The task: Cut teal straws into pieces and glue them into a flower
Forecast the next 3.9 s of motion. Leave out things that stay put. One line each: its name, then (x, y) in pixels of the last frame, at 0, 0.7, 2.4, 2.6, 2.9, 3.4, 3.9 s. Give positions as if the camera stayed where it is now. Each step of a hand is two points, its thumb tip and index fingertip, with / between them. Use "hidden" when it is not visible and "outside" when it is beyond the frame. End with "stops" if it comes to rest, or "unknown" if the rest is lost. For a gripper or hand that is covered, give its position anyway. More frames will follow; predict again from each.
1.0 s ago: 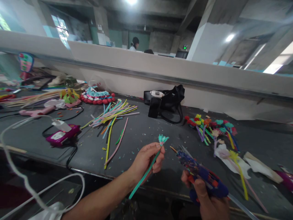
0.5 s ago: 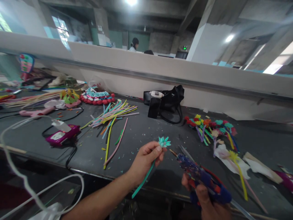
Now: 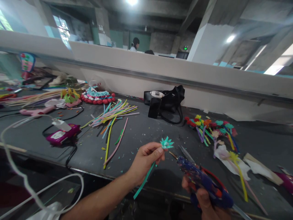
teal straw flower with stem: (153, 164) (154, 167) (154, 170) stops
blue hot glue gun: (205, 181) (202, 179) (201, 178) (200, 177) (200, 176) (199, 176) (197, 176)
left hand: (164, 148)/(167, 153) (166, 151)/(167, 156) (164, 151)/(168, 157) stops
right hand: (200, 188)/(187, 187) (195, 184)/(186, 186) (192, 184)/(186, 183) (190, 186)/(187, 181) (191, 185)/(186, 183) (192, 183)/(187, 183) (188, 184)/(188, 180)

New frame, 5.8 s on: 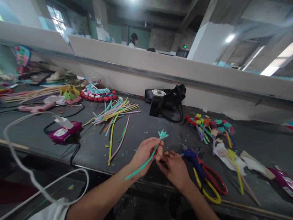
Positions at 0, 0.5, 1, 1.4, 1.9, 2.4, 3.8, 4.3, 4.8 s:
teal straw flower with stem: (150, 159) (151, 161) (157, 166) (160, 169) (159, 170) (159, 171) (160, 155) (155, 152) (155, 150)
blue hot glue gun: (193, 157) (193, 157) (193, 157) (193, 157) (193, 157) (193, 157) (193, 157) (194, 157) (216, 151)
left hand: (160, 140)/(164, 145) (162, 143)/(165, 147) (169, 150)/(171, 156) (172, 154)/(174, 161) (173, 155)/(173, 162) (172, 157)/(173, 163) (166, 147)/(166, 149) (164, 144)/(165, 146) (159, 142)/(165, 145)
right hand: (159, 161)/(160, 161) (171, 157)/(170, 159) (184, 159)/(181, 155) (181, 157)/(183, 155) (181, 157)/(183, 157) (181, 158)/(183, 159) (191, 159)/(189, 157) (192, 160)/(198, 154) (207, 155)/(204, 153)

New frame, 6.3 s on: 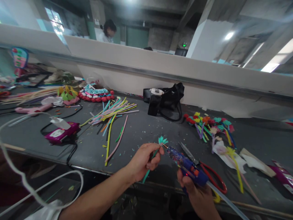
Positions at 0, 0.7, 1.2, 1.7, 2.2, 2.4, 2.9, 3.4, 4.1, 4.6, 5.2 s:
teal straw flower with stem: (154, 155) (154, 153) (148, 142) (147, 144) (149, 149) (150, 150) (150, 150) (151, 150) (153, 154) (156, 165) (160, 165)
blue hot glue gun: (189, 166) (187, 167) (199, 159) (197, 160) (195, 161) stops
left hand: (161, 146)/(162, 153) (159, 145)/(161, 152) (151, 135)/(155, 140) (152, 135)/(155, 140) (156, 140)/(159, 144) (156, 140)/(159, 145) (157, 140)/(161, 146) (157, 140)/(161, 146) (160, 144)/(163, 151) (166, 151)/(170, 161) (169, 155)/(172, 165)
right hand: (182, 180)/(180, 177) (180, 178)/(180, 176) (197, 162)/(202, 160) (189, 155)/(188, 151) (158, 151)/(158, 154) (160, 151)/(160, 154) (158, 152)/(158, 155) (157, 151)/(157, 154) (171, 149)/(170, 144) (180, 158)/(180, 156) (177, 158)/(176, 156)

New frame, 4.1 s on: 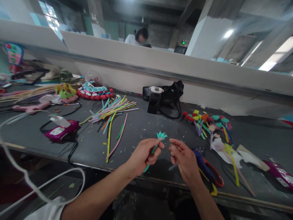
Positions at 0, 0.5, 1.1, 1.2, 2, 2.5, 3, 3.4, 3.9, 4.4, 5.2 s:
teal straw flower with stem: (154, 150) (157, 161) (160, 161) (160, 161) (164, 155) (157, 157) (154, 150) (151, 148) (151, 150) (151, 151) (158, 154)
left hand: (160, 141)/(163, 147) (167, 147)/(170, 157) (169, 151)/(172, 161) (169, 151)/(172, 161) (169, 152)/(170, 161) (166, 147)/(169, 153) (161, 141)/(162, 149) (156, 138)/(158, 145) (159, 140)/(159, 147) (160, 140)/(160, 148) (165, 146)/(162, 155)
right hand: (171, 146)/(170, 141) (179, 154)/(179, 152) (176, 153)/(176, 152) (176, 153)/(176, 152) (175, 153)/(175, 152) (189, 151)/(190, 148) (194, 150)/(192, 147) (193, 156)/(205, 149) (165, 152)/(162, 149) (164, 151)/(162, 152) (167, 156)/(166, 159)

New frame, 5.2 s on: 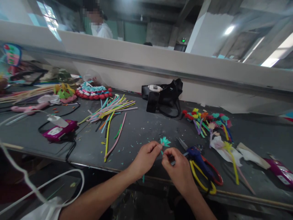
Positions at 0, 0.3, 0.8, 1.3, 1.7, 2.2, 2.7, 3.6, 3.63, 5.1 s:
teal straw flower with stem: (156, 153) (155, 153) (157, 155) (158, 156) (159, 157) (158, 157) (159, 156) (151, 158) (151, 158) (150, 153)
blue hot glue gun: (195, 155) (195, 155) (195, 155) (195, 155) (195, 155) (195, 155) (195, 155) (198, 155) (197, 155) (194, 163)
small teal straw petal: (162, 153) (161, 152) (168, 150) (170, 149) (169, 149) (169, 150) hidden hidden hidden hidden
left hand: (163, 145)/(159, 154) (162, 145)/(159, 153) (165, 148)/(164, 156) (166, 151)/(166, 158) (166, 152)/(165, 159) (166, 154)/(165, 161) (166, 149)/(166, 159) (161, 146)/(161, 154) (160, 145)/(160, 153) (157, 140)/(161, 147)
right hand: (165, 155)/(164, 158) (163, 156)/(163, 155) (173, 153)/(172, 154) (173, 152)/(172, 155) (173, 152)/(173, 156) (173, 152)/(173, 156) (176, 152)/(176, 149) (191, 151)/(197, 144) (191, 151)/(199, 144) (187, 174)/(181, 169)

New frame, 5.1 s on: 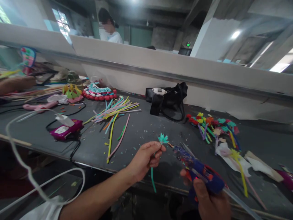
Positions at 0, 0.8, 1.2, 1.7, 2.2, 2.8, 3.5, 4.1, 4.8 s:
teal straw flower with stem: (153, 156) (154, 158) (155, 158) (153, 157) (148, 148) (149, 153) (151, 156) (156, 163) (157, 166)
blue hot glue gun: (201, 170) (192, 167) (190, 166) (189, 167) (203, 163) (202, 165) stops
small teal straw petal: hidden hidden hidden hidden hidden hidden (165, 155) (165, 156) (173, 154)
left hand: (161, 144)/(165, 151) (163, 145)/(166, 153) (163, 145)/(166, 153) (161, 143)/(163, 152) (153, 135)/(156, 141) (157, 139)/(159, 146) (162, 142)/(164, 150) (168, 149)/(163, 157) (170, 154)/(168, 161)
right hand: (192, 181)/(186, 175) (182, 182)/(185, 171) (181, 182)/(181, 171) (183, 183)/(183, 174) (200, 165)/(206, 168) (169, 155)/(168, 151) (169, 158)/(169, 161) (167, 159)/(168, 158) (178, 155)/(177, 154)

